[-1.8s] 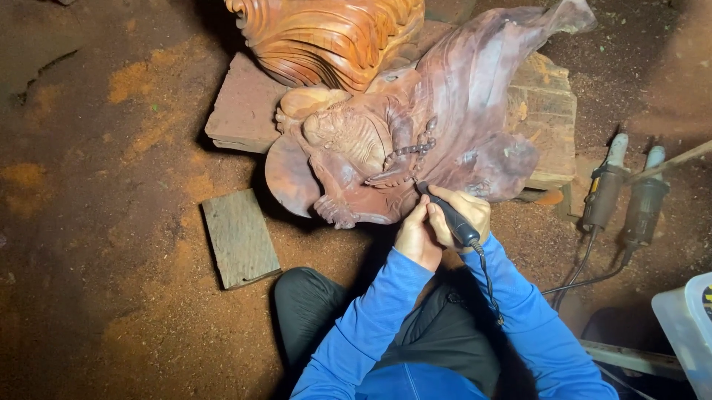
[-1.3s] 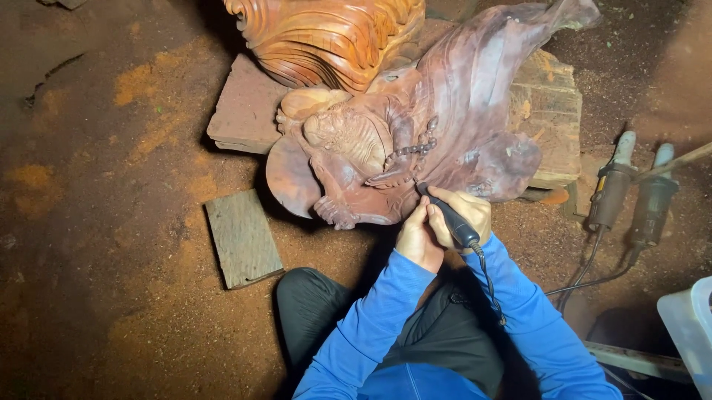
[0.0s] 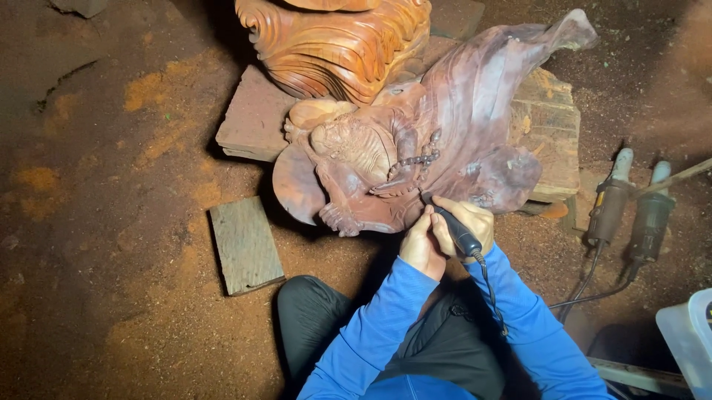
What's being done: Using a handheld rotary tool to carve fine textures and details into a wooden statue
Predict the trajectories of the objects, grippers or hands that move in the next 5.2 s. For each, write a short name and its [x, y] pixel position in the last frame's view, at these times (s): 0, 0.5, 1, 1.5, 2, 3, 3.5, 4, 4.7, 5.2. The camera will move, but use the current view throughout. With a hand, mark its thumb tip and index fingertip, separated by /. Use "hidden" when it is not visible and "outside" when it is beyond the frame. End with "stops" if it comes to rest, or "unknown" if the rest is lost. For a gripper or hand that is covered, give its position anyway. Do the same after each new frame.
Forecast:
black handheld rotary carving tool: [454, 227] [454, 226] [456, 224] [456, 222] [454, 221] [458, 217] [461, 211] [459, 211] stops
left hand: [430, 204]/[434, 209] [430, 202]/[435, 208] [430, 200]/[436, 205] [429, 201]/[436, 203] [429, 202]/[436, 201] [428, 200]/[437, 198] [422, 201]/[429, 199] [422, 200]/[428, 196] [435, 202]/[438, 199] [432, 198]/[438, 195]
right hand: [433, 215]/[432, 201] [433, 216]/[432, 201] [438, 214]/[432, 199] [436, 211]/[431, 197] [435, 211]/[430, 197] [438, 205]/[434, 190] [442, 200]/[436, 187] [440, 201]/[433, 188] stops

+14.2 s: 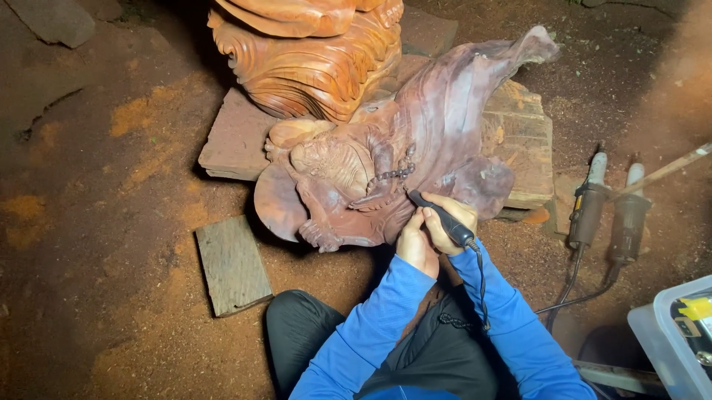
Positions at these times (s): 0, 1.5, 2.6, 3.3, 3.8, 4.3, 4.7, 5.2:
black handheld rotary carving tool: [443, 218] [441, 217] [427, 219] stops
left hand: [422, 208]/[427, 204] [417, 208]/[422, 206] [411, 201]/[418, 207] [405, 200]/[408, 210] [405, 191]/[405, 207] stops
right hand: [424, 210]/[419, 196] [423, 211]/[419, 199] [409, 212]/[407, 193] [407, 214]/[405, 195] [404, 217]/[401, 198] [405, 216]/[402, 197] [405, 214]/[404, 193] [406, 210]/[406, 191]

